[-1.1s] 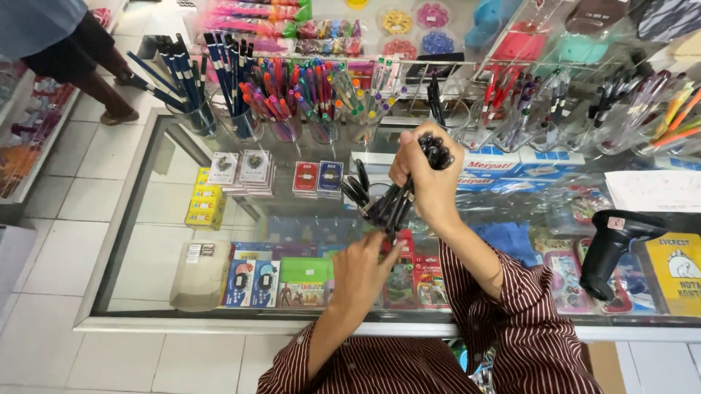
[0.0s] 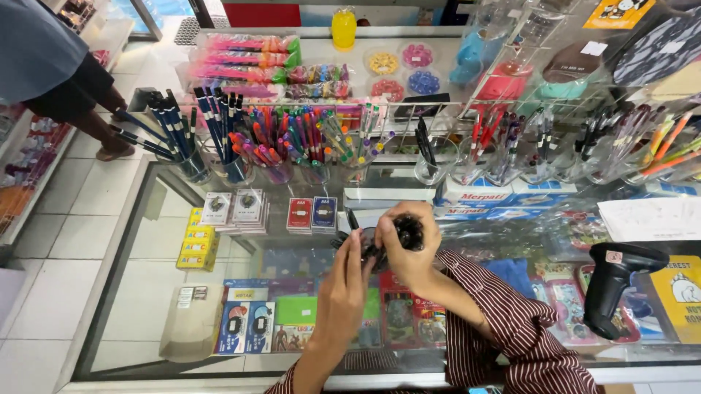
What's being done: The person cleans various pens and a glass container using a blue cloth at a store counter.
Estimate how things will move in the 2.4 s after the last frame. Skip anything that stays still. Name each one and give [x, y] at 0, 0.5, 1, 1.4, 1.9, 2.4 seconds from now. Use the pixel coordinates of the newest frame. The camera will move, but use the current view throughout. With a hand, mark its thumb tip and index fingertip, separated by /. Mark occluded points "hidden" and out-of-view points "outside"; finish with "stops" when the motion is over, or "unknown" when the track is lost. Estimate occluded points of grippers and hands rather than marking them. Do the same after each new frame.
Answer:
bunch of black pens: [399, 238] [384, 248] [366, 242] [366, 242] [374, 218] [383, 193]
clear glass cup full of black pens: [366, 252] [367, 251] [362, 254] [362, 254] [368, 243] [380, 219]
clear glass cup with a few black pens: [435, 161] [435, 161] [435, 161] [435, 161] [433, 168] [449, 206]
left hand: [368, 260]/[352, 230] [366, 264]/[352, 230] [366, 271]/[335, 232] [393, 293]/[300, 235] [383, 263]/[368, 255] [400, 233]/[373, 218]
right hand: [384, 219]/[396, 212] [369, 234]/[367, 233] [356, 239]/[350, 212] [392, 215]/[384, 176] [429, 186]/[434, 160] [447, 215]/[447, 195]

